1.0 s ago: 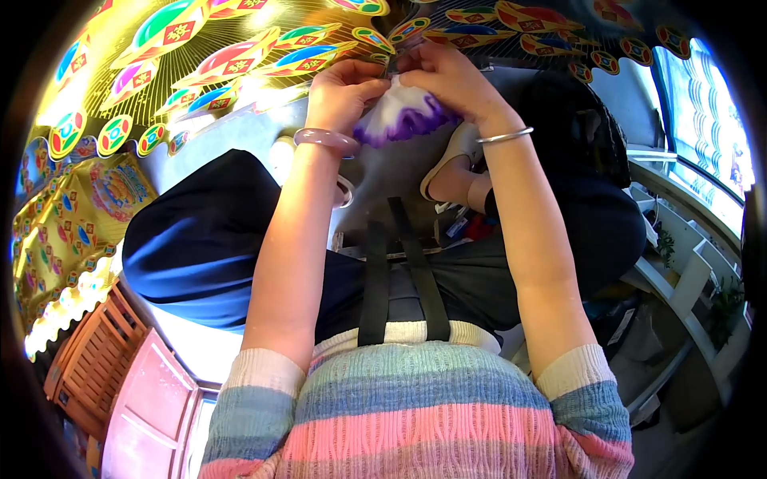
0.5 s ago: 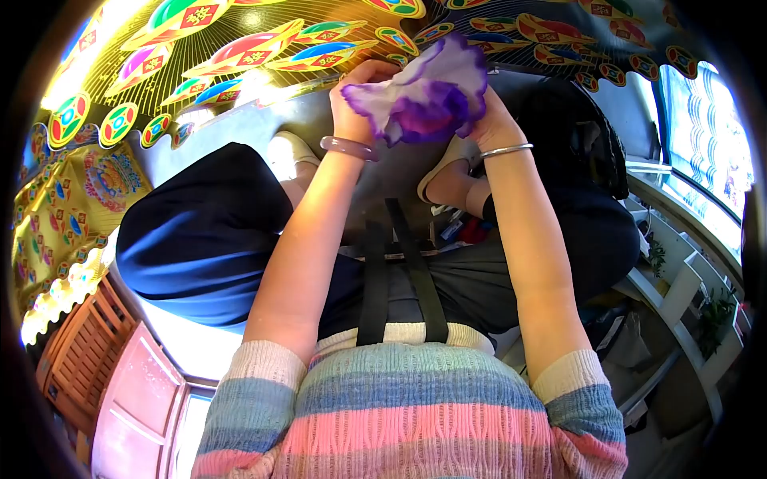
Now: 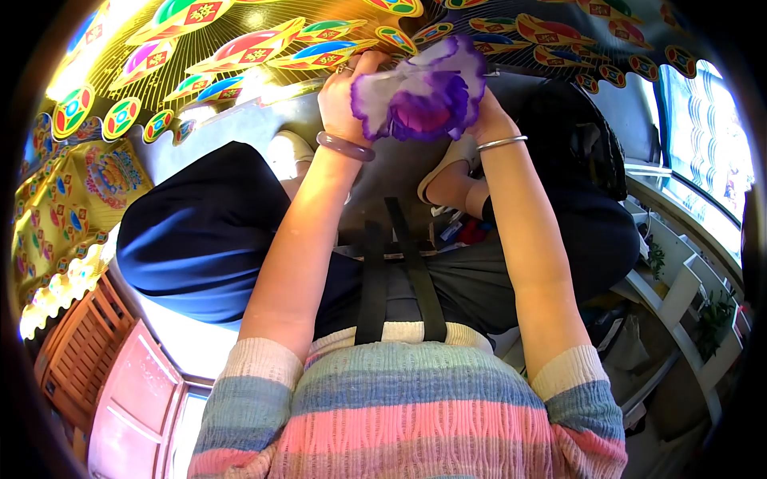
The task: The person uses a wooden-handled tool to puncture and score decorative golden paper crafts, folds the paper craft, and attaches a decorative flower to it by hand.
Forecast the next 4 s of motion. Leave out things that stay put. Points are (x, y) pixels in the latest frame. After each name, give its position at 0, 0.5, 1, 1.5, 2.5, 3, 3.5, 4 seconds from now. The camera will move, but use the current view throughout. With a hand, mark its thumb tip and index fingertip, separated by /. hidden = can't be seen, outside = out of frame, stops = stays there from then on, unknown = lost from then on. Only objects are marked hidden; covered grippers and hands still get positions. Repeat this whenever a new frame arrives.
purple and white artificial flower: (419, 92) (415, 92) (417, 93) (404, 109) (394, 114) (397, 106) (400, 90) (393, 104)
left hand: (397, 83)/(388, 66) (392, 84)/(388, 60) (393, 98)/(391, 70) (373, 105)/(398, 84) (376, 102)/(397, 83) (329, 70)/(339, 59) (357, 70)/(357, 70) (323, 107)/(317, 101)
right hand: (431, 76)/(417, 65) (425, 82)/(422, 64) (423, 80)/(415, 58) (408, 72)/(409, 68) (405, 78)/(409, 68) (446, 102)/(472, 63) (437, 66)/(438, 54) (473, 121)/(488, 108)

